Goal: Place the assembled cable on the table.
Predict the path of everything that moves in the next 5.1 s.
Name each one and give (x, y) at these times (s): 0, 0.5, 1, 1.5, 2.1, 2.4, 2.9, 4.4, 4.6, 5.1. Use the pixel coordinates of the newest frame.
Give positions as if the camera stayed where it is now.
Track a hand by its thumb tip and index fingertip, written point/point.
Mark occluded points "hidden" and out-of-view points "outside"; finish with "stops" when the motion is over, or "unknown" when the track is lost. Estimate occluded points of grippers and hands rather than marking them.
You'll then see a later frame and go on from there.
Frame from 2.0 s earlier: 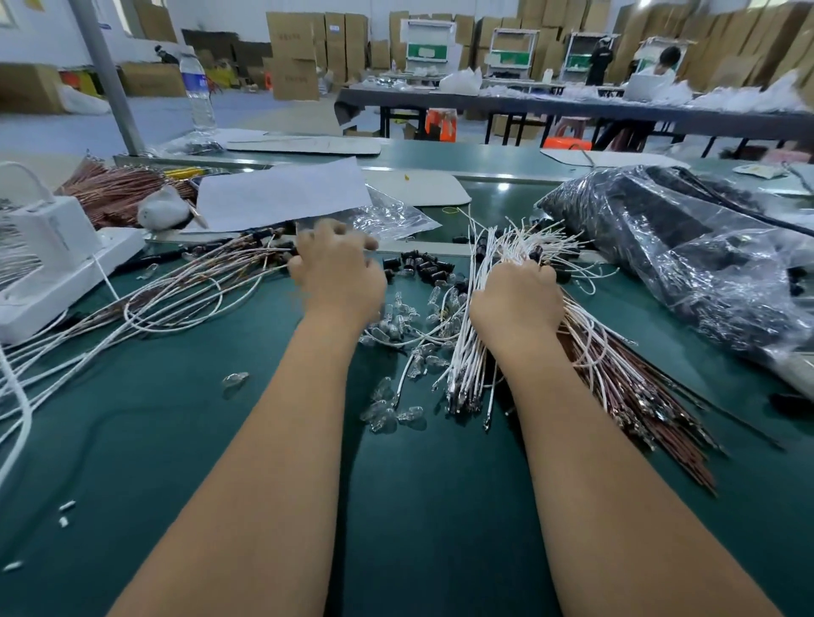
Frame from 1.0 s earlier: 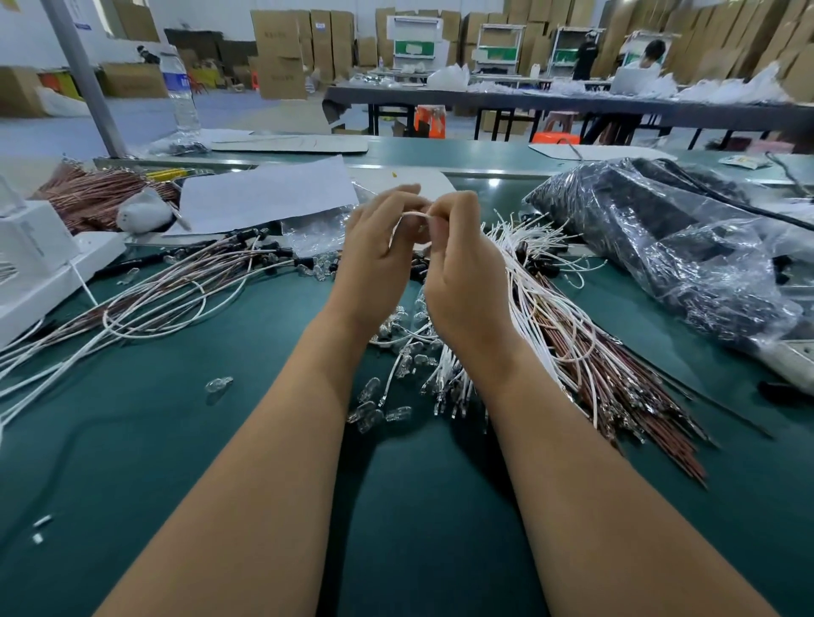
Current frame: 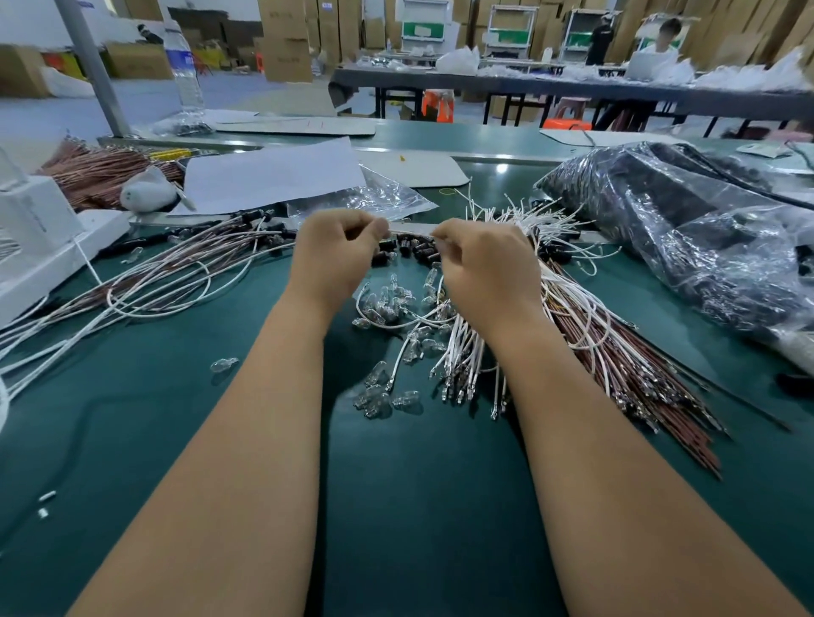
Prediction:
white cable with metal terminal: (411, 234) (439, 244) (438, 237) (436, 235) (433, 235) (438, 237) (446, 240) (294, 272) (304, 258) (301, 291)
black plastic socket: hidden hidden (382, 227) (402, 221) (413, 224) (420, 230) (429, 240) (455, 237) (450, 241) (425, 235)
left hand: (383, 220)/(391, 235) (378, 263)/(392, 251) (385, 231)/(393, 202) (394, 217)/(390, 206) (406, 224)/(402, 212) (414, 238)/(415, 222) (424, 256)/(421, 224) (359, 237)/(376, 236) (389, 234)/(400, 224) (410, 236)/(416, 236)
right hand: (449, 235)/(436, 236) (455, 250)/(443, 254) (449, 240)/(437, 237) (443, 238)/(432, 238) (442, 239)/(430, 239) (442, 237)/(433, 236) (443, 245)/(432, 229) (470, 244)/(460, 236) (457, 245)/(448, 239) (461, 237)/(452, 232)

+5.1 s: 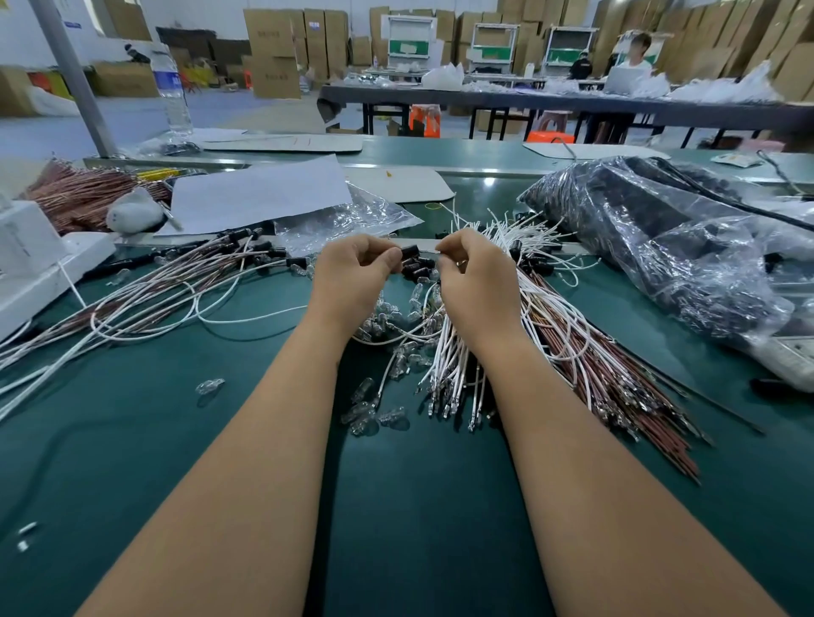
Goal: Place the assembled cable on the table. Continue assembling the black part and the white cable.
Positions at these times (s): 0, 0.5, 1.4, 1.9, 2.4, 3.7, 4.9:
white cable with metal terminal: (287, 310) (282, 304) (275, 312) (275, 310) (293, 308) (308, 304) (270, 307)
black plastic socket: (408, 252) (414, 251) (423, 249) (423, 249) (434, 248) (451, 281) (396, 261)
brown cable with metal terminal: hidden hidden hidden hidden hidden (554, 267) (425, 262)
left hand: (394, 254)/(400, 253) (398, 257)/(402, 254) (412, 253)/(410, 251) (402, 256)/(415, 235) (418, 252)/(423, 249) (438, 277)/(445, 277) (384, 256)/(388, 262)
right hand: (443, 254)/(435, 249) (445, 245)/(438, 245) (445, 247)/(434, 243) (433, 252)/(429, 247) (560, 185)/(538, 181) (570, 259)/(553, 274) (442, 263)/(425, 259)

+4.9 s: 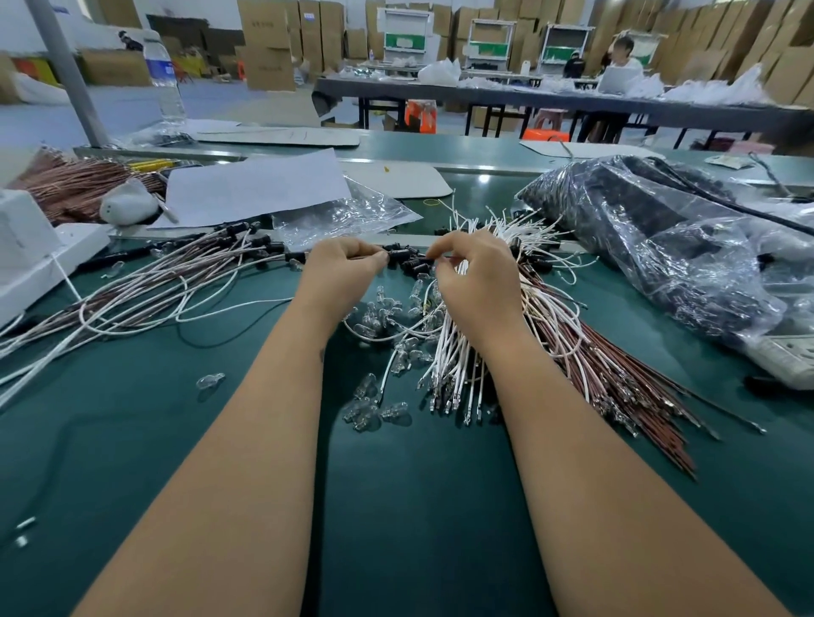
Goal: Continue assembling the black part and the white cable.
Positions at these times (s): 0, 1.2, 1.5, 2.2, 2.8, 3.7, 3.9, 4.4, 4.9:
white cable with metal terminal: (270, 302) (282, 251) (276, 257) (282, 283) (279, 297) (279, 300) (281, 299) (276, 301) (270, 304)
black plastic socket: (397, 257) (430, 244) (423, 247) (412, 251) (415, 247) (426, 249) (425, 251) (421, 244) (406, 246)
brown cable with metal terminal: (426, 258) (398, 243) (383, 244) (290, 308) (289, 306) (284, 319) (283, 319) (279, 320) (261, 327)
left hand: (385, 251)/(389, 258) (369, 244)/(386, 234) (347, 242)/(370, 236) (392, 251)/(397, 251) (400, 251)/(402, 260) (411, 260)/(416, 267) (409, 261)/(412, 269) (412, 255)/(412, 259) (394, 260)/(400, 262)
right hand: (443, 259)/(426, 255) (433, 245)/(429, 239) (426, 248)/(422, 239) (429, 248)/(424, 255) (434, 245)/(434, 244) (439, 246)/(438, 246) (439, 245)/(440, 245) (423, 252)/(431, 255) (424, 251)/(426, 242)

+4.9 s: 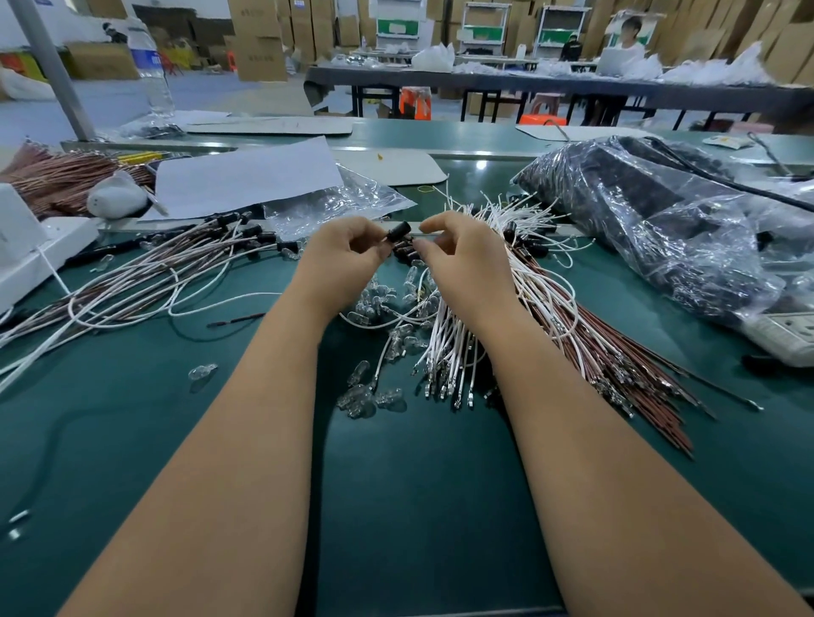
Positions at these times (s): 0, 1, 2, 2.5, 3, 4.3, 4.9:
white cable with metal terminal: (261, 294) (257, 295) (258, 288) (256, 290) (259, 294) (259, 284) (160, 284)
black plastic socket: (398, 232) (403, 242) (405, 243) (406, 243) (408, 245) (416, 223) (261, 236)
left hand: (386, 246)/(392, 248) (389, 255)/(398, 259) (388, 238)/(391, 247) (391, 238)/(389, 257) (396, 236)/(398, 247) (386, 226)/(388, 240) (224, 204)/(234, 197)
right hand: (415, 236)/(418, 227) (432, 223)/(428, 222) (430, 239)/(425, 233) (423, 241)/(421, 236) (424, 248)/(422, 247) (432, 226)/(430, 220) (452, 228)/(436, 224)

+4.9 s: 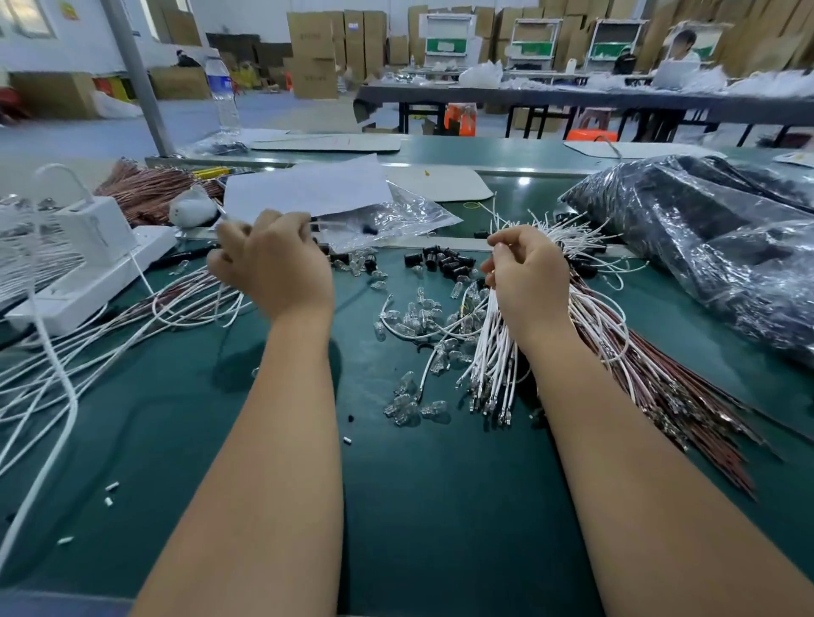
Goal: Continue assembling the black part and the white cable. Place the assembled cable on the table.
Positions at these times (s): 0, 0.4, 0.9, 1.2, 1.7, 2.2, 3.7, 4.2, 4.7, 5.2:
white cable with metal terminal: (235, 290) (219, 285) (223, 279) stops
white cable with metal terminal: hidden hidden hidden hidden hidden (515, 251) (496, 233) (497, 234) (480, 236) (464, 243)
left hand: (290, 218)/(299, 212) (282, 273)/(294, 249) (322, 263)/(320, 241) (281, 251)/(259, 228) (431, 283)/(454, 287) (412, 259)/(452, 206) (407, 246)/(414, 237) (414, 264)/(441, 227) (417, 261)/(429, 239) (405, 237)/(408, 229)
right hand: (503, 246)/(487, 241) (507, 253)/(491, 250) (514, 281)/(524, 295) (509, 288)/(517, 296) (505, 290)/(516, 291) (517, 263)/(518, 267) (522, 244)/(509, 247) (498, 248)/(487, 258) (496, 263)/(473, 242) (471, 252)/(459, 245)

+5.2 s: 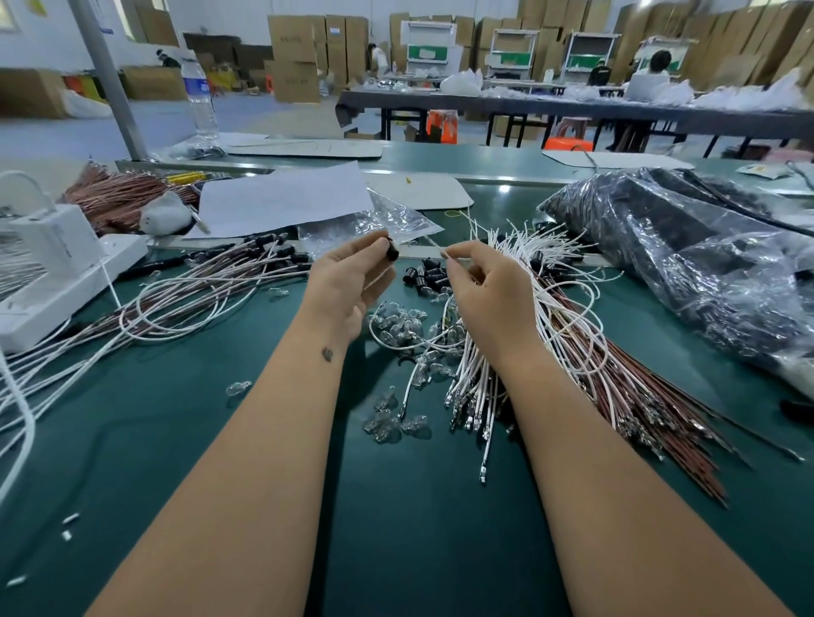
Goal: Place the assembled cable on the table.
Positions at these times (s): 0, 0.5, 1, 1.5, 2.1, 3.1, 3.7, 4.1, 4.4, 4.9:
white cable with metal terminal: (444, 253) (441, 264) (448, 259) (451, 265) (447, 265) (422, 248) (338, 305) (315, 300) (283, 319) (267, 326)
black plastic socket: (392, 252) (412, 252) (424, 255) (428, 260) (427, 259) (460, 256) (440, 273) stops
left hand: (386, 247)/(388, 239) (403, 256)/(404, 244) (420, 263)/(406, 231) (424, 267)/(423, 248) (420, 266)/(423, 251) (388, 247)/(396, 242) (420, 263)/(429, 267) (401, 258)/(406, 258) (383, 263)/(399, 264) (416, 270)/(425, 270)
right hand: (452, 263)/(439, 256) (449, 267)/(437, 267) (460, 263)/(447, 269) (464, 270)/(450, 275) (460, 269)/(447, 271) (473, 260)/(467, 246) (454, 271)/(448, 270) (463, 279)/(447, 274) (456, 280)/(448, 278) (452, 278)/(443, 273)

